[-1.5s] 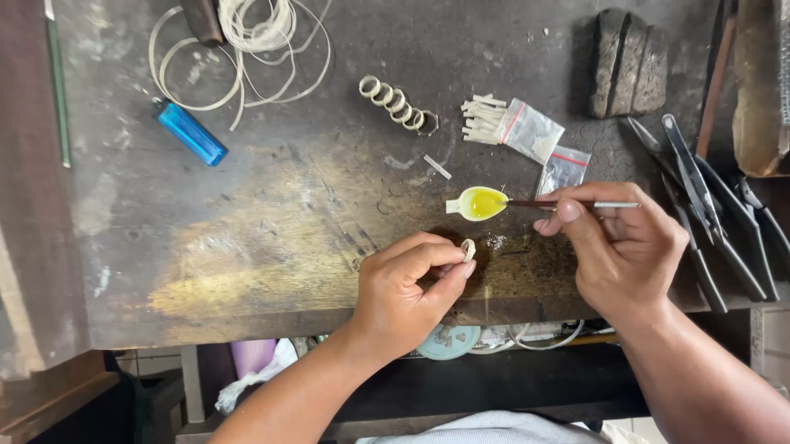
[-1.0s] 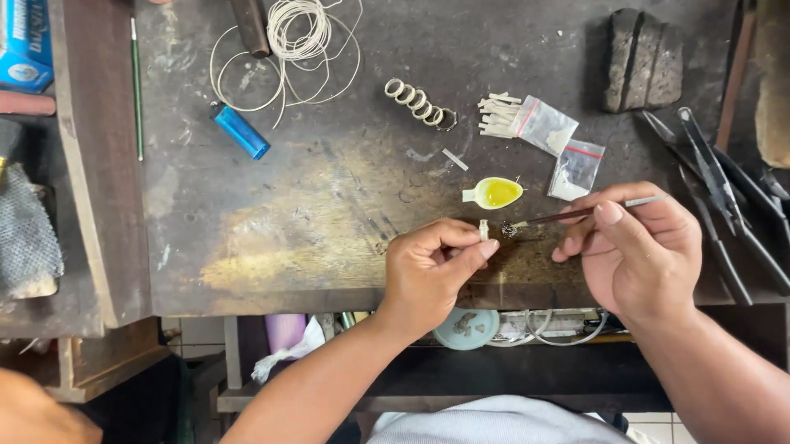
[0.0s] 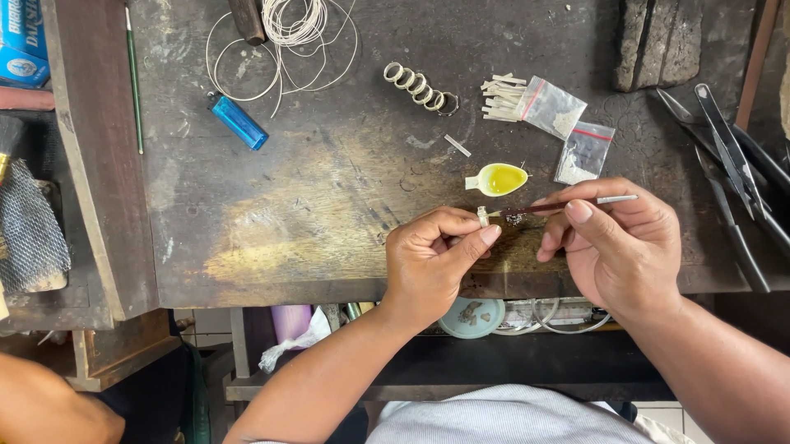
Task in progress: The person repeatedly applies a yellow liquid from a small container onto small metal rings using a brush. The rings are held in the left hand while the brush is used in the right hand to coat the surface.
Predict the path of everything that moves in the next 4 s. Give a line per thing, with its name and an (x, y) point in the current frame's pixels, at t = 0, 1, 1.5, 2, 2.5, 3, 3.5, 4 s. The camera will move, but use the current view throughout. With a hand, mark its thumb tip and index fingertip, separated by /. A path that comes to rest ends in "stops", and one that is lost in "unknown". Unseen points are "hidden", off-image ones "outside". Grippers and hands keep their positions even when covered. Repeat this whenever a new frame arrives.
small silver ring: (483, 217) (495, 242) (495, 245) (496, 244) (495, 235) stops
thin brown brush with silver end: (563, 206) (566, 210) (563, 213) (604, 190) (584, 195) (582, 206) (570, 213) (571, 213)
right hand: (574, 208)/(562, 202) (573, 202)/(567, 209) (568, 206)/(562, 212) (600, 183)/(594, 188) (575, 188)/(575, 190) (586, 200)/(579, 204) (571, 208)/(566, 208) (569, 210)/(563, 210)

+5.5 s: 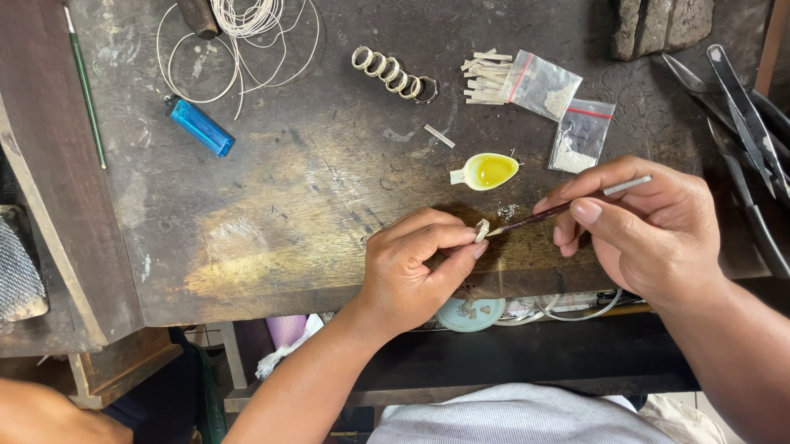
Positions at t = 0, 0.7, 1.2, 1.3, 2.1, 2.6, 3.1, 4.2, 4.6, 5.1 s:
small silver ring: (481, 231) (479, 229) (478, 229) (479, 229) (478, 228) (469, 228) (455, 224) (458, 231) (471, 217) (470, 208)
thin brown brush with silver end: (569, 206) (573, 204) (568, 208) (568, 208) (571, 207) (595, 182) (586, 197) (613, 172) (615, 165) (589, 148)
left hand: (481, 242)/(475, 238) (480, 241)/(475, 238) (482, 241)/(476, 242) (482, 241)/(476, 242) (482, 241)/(474, 239) (468, 240)/(462, 234) (457, 240)/(455, 231) (455, 233)/(455, 212) (463, 214)/(468, 207) (462, 210)/(466, 199)
right hand: (576, 207)/(562, 199) (581, 201)/(570, 195) (569, 208)/(562, 200) (572, 206)/(562, 200) (577, 204)/(566, 197) (598, 177)/(594, 180) (595, 185)/(592, 193) (601, 167)/(597, 169) (608, 165)/(604, 168) (596, 143)/(593, 140)

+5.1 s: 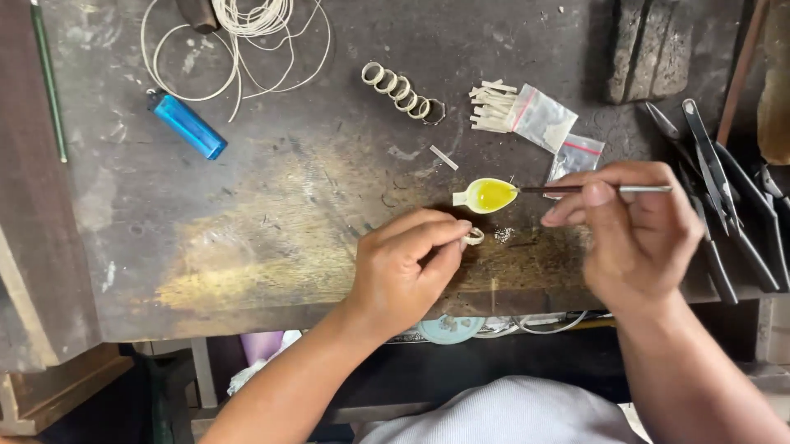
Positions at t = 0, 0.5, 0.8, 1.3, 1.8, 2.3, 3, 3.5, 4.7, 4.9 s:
small silver ring: (473, 236) (478, 228) (478, 228) (476, 231) (488, 243) (493, 245) (492, 245) (487, 239) (476, 235) (477, 234)
thin brown brush with silver end: (588, 189) (579, 188) (574, 189) (583, 190) (580, 217) (573, 220) (575, 218) (586, 200) (567, 245) (562, 245)
left hand: (464, 237)/(470, 227) (470, 235)/(474, 224) (474, 235)/(473, 226) (471, 235)/(473, 236) (475, 246)/(488, 241) (474, 245)/(492, 241) (479, 245)/(492, 243) (478, 246)/(485, 243) (470, 242)/(472, 236) (469, 243)/(473, 236)
right hand: (595, 186)/(591, 182) (582, 184)/(573, 188) (578, 182)/(564, 190) (587, 181)/(585, 184) (595, 207)/(580, 214) (578, 214)/(568, 217) (579, 210)/(567, 214) (584, 191)/(582, 193) (562, 242)/(559, 237) (557, 244)/(554, 238)

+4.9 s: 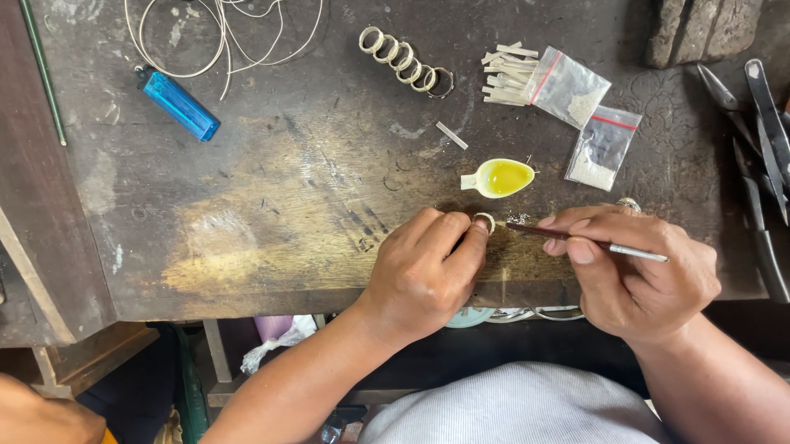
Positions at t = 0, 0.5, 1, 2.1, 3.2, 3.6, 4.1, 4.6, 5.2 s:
small silver ring: (484, 223) (483, 223) (483, 224) (486, 231) (488, 235) stops
thin brown brush with silver end: (580, 239) (576, 240) (585, 248) (592, 204) (584, 210) (585, 209) (596, 209) stops
right hand: (574, 239)/(571, 230) (571, 237)/(568, 228) (575, 245)/(574, 239) (584, 189)/(584, 192) (592, 214)/(581, 210) (595, 213)/(581, 204) (607, 209)/(605, 216) (598, 215)/(589, 205) (601, 212)/(593, 205)

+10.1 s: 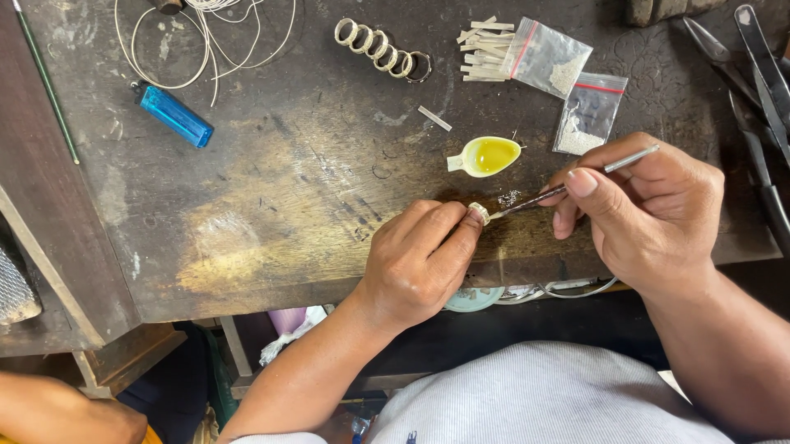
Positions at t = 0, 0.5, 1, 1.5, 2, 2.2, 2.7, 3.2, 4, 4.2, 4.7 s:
small silver ring: (478, 213) (478, 214) (478, 214) (479, 215) (478, 215) (478, 215) (476, 214) (477, 214) (475, 220) (469, 228) (456, 230)
thin brown brush with silver end: (573, 184) (572, 185) (575, 184) (590, 165) (583, 168) (588, 167) (575, 185) (574, 184) (600, 163) (596, 163) (593, 171)
left hand: (474, 221)/(476, 218) (474, 221)/(475, 217) (474, 222)/(476, 218) (478, 218)/(475, 220) (479, 216)/(475, 222) (477, 217)/(475, 220) (474, 217)/(474, 219) (474, 220)/(476, 218) (475, 222)/(474, 222) (474, 232)/(471, 242) (456, 237)/(453, 228)
right hand: (572, 176)/(572, 183) (570, 178)/(570, 184) (574, 180)/(574, 182) (578, 152)/(580, 158) (573, 151)/(578, 164) (576, 151)/(582, 162) (580, 174)/(574, 179) (577, 177)/(569, 177) (609, 151)/(605, 159) (604, 146)/(600, 162) (608, 159)/(604, 162)

